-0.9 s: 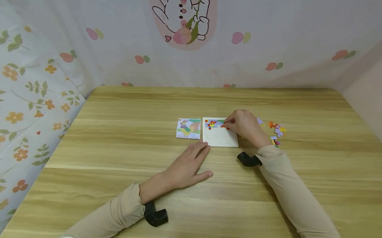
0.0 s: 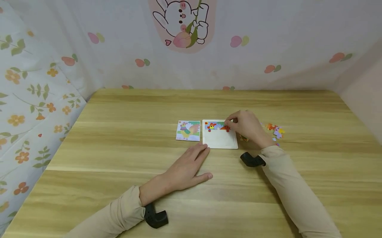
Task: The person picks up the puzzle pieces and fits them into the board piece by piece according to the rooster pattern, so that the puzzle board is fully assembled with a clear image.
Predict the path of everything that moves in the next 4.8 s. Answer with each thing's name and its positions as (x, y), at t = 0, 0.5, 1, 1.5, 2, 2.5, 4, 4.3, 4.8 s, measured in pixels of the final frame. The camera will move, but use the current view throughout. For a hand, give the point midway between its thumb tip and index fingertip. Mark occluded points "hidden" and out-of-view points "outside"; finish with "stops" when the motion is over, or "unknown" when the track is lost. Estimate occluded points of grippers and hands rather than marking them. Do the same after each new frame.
striped rooster chest puzzle piece: (277, 144) (277, 144) (277, 144) (277, 144) (277, 144) (277, 144) (257, 136) (237, 135) (214, 132)
right hand: (230, 121) (240, 123) (229, 125) (242, 109) (267, 113) (276, 133) (262, 138) (243, 137) (222, 133)

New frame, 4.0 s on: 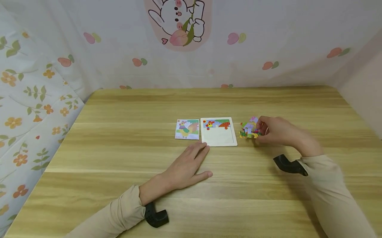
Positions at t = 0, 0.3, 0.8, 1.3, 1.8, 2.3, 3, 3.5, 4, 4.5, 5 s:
striped rooster chest puzzle piece: (256, 134) (236, 133) (213, 130) (210, 131) (209, 131) (208, 131) stops
right hand: (260, 135) (241, 135) (221, 131) (217, 132) (215, 133) (212, 132) stops

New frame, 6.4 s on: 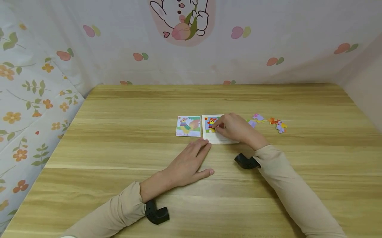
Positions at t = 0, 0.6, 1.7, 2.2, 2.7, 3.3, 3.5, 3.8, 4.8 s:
right hand: (216, 128) (239, 114) (258, 121) (268, 117) (270, 118) (249, 131) (249, 131) (253, 130) (249, 132)

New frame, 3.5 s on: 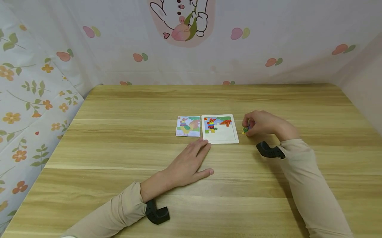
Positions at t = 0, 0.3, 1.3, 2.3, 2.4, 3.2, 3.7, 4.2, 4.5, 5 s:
green rooster wing puzzle piece: (246, 130) (248, 129) (242, 132) (237, 127) (232, 129) (222, 129) (220, 128) stops
right hand: (249, 131) (253, 130) (248, 133) (245, 127) (240, 128) (229, 128) (226, 129) stops

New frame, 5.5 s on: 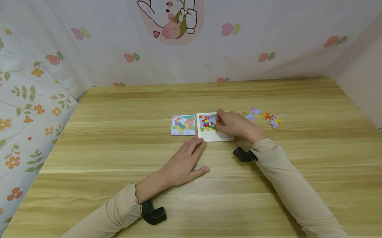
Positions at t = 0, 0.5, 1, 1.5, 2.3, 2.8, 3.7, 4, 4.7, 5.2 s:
right hand: (220, 125) (220, 124) (218, 124) (217, 124) (215, 124) (215, 125) (215, 125) (221, 115) (255, 105) (265, 111)

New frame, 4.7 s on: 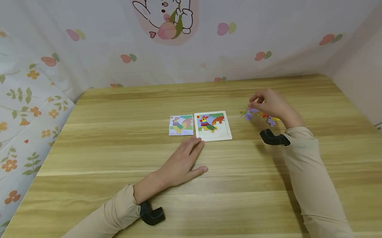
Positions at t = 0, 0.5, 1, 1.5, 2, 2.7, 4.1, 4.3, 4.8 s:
orange feather puzzle piece: (264, 115) (264, 115) (264, 115) (264, 115) (264, 115) (266, 116) (228, 121) (223, 123) (219, 124)
right hand: (252, 104) (262, 110) (265, 109) (267, 111) (271, 114) (272, 119) (236, 122) (232, 124) (228, 125)

